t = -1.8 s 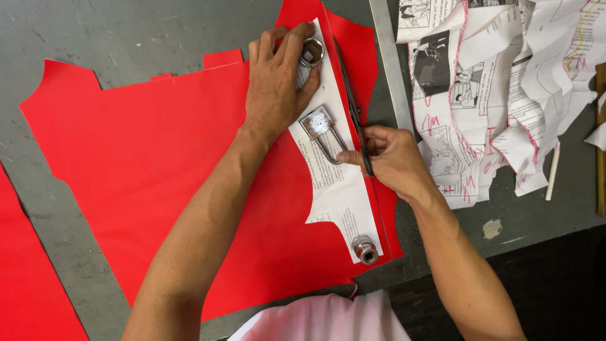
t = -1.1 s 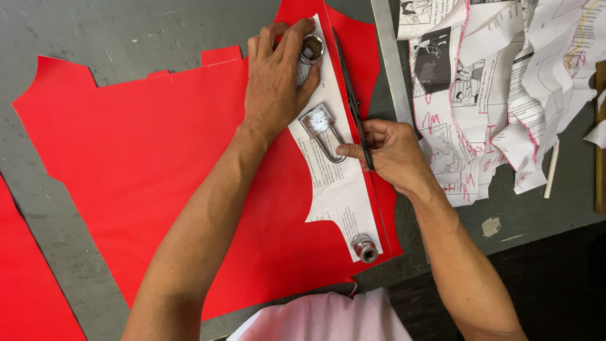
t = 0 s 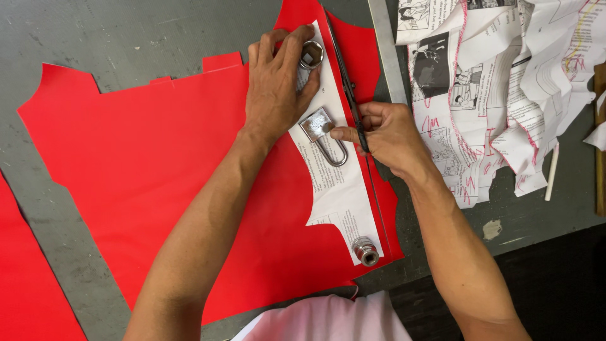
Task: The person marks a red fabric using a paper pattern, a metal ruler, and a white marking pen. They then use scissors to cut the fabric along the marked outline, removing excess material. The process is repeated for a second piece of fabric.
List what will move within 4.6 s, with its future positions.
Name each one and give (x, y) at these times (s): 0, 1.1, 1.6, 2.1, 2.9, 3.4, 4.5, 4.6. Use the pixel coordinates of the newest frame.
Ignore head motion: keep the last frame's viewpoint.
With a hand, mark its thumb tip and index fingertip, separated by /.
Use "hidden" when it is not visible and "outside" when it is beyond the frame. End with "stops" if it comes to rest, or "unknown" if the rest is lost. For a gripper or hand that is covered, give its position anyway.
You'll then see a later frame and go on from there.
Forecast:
scissors with red and black handles: (348, 89) (372, 145) (386, 189) (409, 219) (412, 218) (410, 216) outside outside
narrow red fabric offcut: (362, 57) (380, 114) (389, 166) (402, 201) stops
left hand: (317, 69)/(310, 29) (316, 68)/(311, 28) (315, 68)/(309, 28) (267, 62)/(262, 30) (295, 182)/(301, 167) (291, 222)/(296, 210) (238, 160)/(226, 140) (238, 162)/(226, 141)
right hand: (333, 135)/(341, 121) (358, 185)/(367, 171) (374, 225)/(381, 212) (392, 251)/(409, 241) (396, 254)/(414, 240) (394, 252)/(411, 237) (459, 2)/outside outside

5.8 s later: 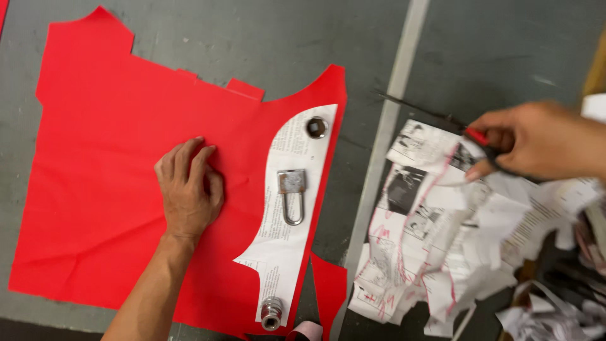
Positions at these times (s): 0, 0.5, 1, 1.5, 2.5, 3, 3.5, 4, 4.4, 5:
scissors with red and black handles: (453, 121) (338, 297) (346, 310) outside stops
metal padlock: (292, 191) (292, 191) (292, 191) (292, 191) (298, 181) (349, 179) (348, 184) (346, 189) stops
wide chrome socket: (316, 127) (316, 127) (316, 127) (316, 127) (316, 127) (316, 127) (346, 136) (313, 146) (305, 131) (301, 132)
stepped chrome socket: (272, 314) (272, 314) (272, 314) (273, 310) (343, 234) stops
left hand: (208, 170)/(210, 148) (214, 160)/(214, 140) (248, 192)/(250, 175) (276, 234)/(282, 209) (279, 247)/(289, 212) (282, 249)/(301, 207) (281, 246)/(306, 196) (277, 242)/(303, 191) (276, 245)/(303, 192) (273, 247)/(301, 195)
right hand: (484, 171)/(471, 149) (312, 320)/(324, 308) (329, 331)/(364, 312) (258, 310)/(269, 289) (291, 177)/(315, 154) (329, 154)/(358, 125) (343, 140)/(362, 117) (314, 152)/(330, 126) (307, 139)/(319, 110) (305, 140)/(316, 112)

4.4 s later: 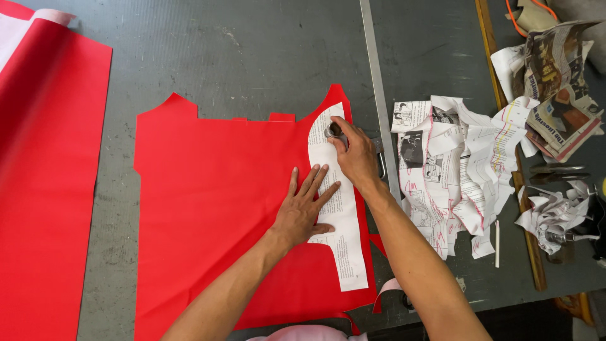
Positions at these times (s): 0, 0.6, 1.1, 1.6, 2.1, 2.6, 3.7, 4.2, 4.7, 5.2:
scissors with red and black handles: (411, 274) (411, 274) (411, 274) (411, 274) (415, 262) (412, 260) (427, 284) stops
metal padlock: (380, 161) (380, 161) (380, 161) (380, 161) (380, 161) (380, 161) (380, 161) (370, 146) (333, 197) (336, 203)
stepped chrome socket: (383, 201) (383, 201) (383, 201) (383, 201) (383, 201) (383, 201) (352, 271) stops
left hand: (334, 234)/(340, 183) (332, 237)/(339, 186) (328, 236)/(337, 185) (332, 254)/(349, 237) (337, 275)/(350, 257) (341, 279)/(351, 257) (341, 285)/(341, 241) (340, 286)/(338, 245) (331, 289)/(331, 258) (370, 321)/(378, 304)
right hand: (331, 140)/(333, 117) (330, 142)/(331, 119) (345, 160)/(356, 132) (388, 287)/(392, 274) (395, 283)/(410, 263) (389, 288)/(399, 275) (352, 279)/(352, 256) (360, 148)/(374, 127) (323, 199)/(335, 179) (474, 241)/(481, 235)

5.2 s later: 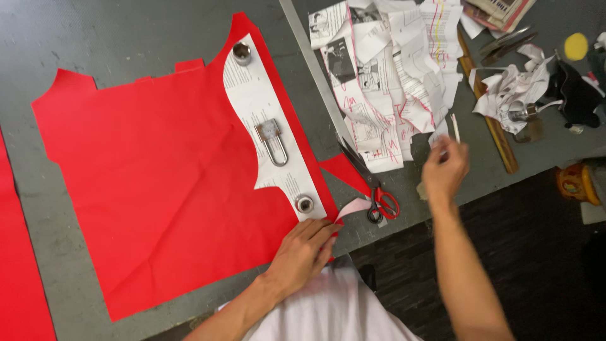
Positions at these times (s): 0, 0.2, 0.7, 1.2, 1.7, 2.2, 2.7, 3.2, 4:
scissors with red and black handles: (368, 180) (368, 180) (373, 172) (415, 160) (423, 166) stops
long metal ruler: (316, 76) (316, 76) (316, 76) (316, 76) (316, 76) (316, 76) (335, 117) (348, 85) (171, 283)
white marking pen: (455, 130) (456, 129) (377, 180) (428, 170) (375, 177) (423, 222) (379, 186) (409, 204) (369, 220)
narrow red fabric offcut: (345, 172) (345, 172) (336, 172) (348, 173) (345, 170) (392, 253) hidden hidden hidden
left hand: (332, 243)/(337, 225) (360, 232)/(362, 211) (350, 214)/(348, 195) (383, 243)/(389, 227) (377, 239)/(380, 223) (302, 242)/(301, 230) (302, 242)/(302, 231) (289, 234)/(288, 221) (238, 261)/(239, 249)
right hand: (433, 142)/(439, 133) (451, 132)/(462, 117) (361, 182)/(370, 170) (409, 169)/(415, 157) (357, 181)/(370, 163) (402, 224)/(408, 213) (363, 193)/(374, 183) (392, 193)/(397, 199) (354, 230)/(366, 216)

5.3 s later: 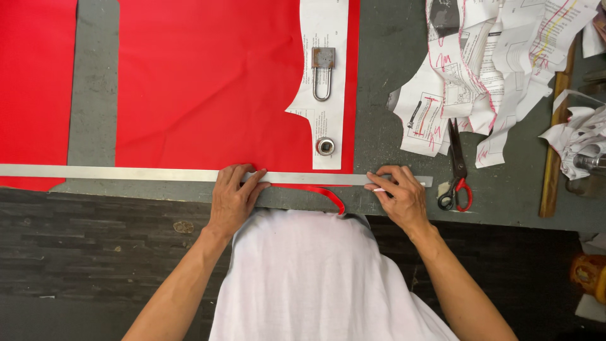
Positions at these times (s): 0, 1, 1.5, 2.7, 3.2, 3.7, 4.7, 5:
white marking pen: (379, 190) (378, 189) (363, 162) (356, 158) (357, 160) (358, 159) (369, 190) (371, 192)
left hand: (266, 183)/(262, 169) (268, 184)/(263, 170) (301, 151)/(302, 144) (300, 100)/(293, 85) (299, 103)/(295, 98) (298, 105)/(295, 100) (284, 187)/(282, 170) (282, 189)/(282, 174)
right hand: (367, 189)/(368, 174) (366, 187)/(369, 173) (347, 161)/(347, 167) (339, 159)/(346, 171) (339, 163)/(345, 170) (339, 165)/(345, 170) (353, 193)/(355, 173) (357, 190)/(354, 174)

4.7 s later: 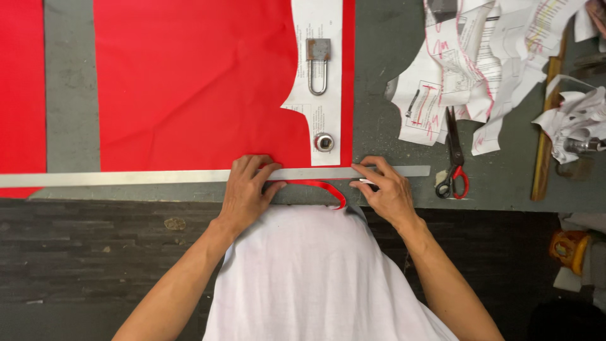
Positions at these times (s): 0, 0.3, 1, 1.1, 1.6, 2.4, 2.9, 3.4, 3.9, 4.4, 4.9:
white marking pen: (367, 182) (369, 184) (366, 183) (366, 183) (369, 159) (357, 151) stops
left hand: (282, 182)/(279, 165) (280, 184)/(279, 170) (276, 183)/(279, 169) (276, 184)/(279, 170) (286, 151)/(287, 140) (291, 95)/(288, 99) (294, 97)/(288, 101) (291, 100)/(286, 100) stops
right hand: (351, 186)/(353, 166) (355, 182)/(352, 167) (357, 180)/(354, 167) (356, 179)/(355, 167) (353, 157)/(355, 157) (337, 154)/(342, 160) (336, 151)/(341, 156) (336, 153)/(344, 156) (336, 155)/(343, 158) (336, 156)/(343, 157) (335, 161)/(350, 161)

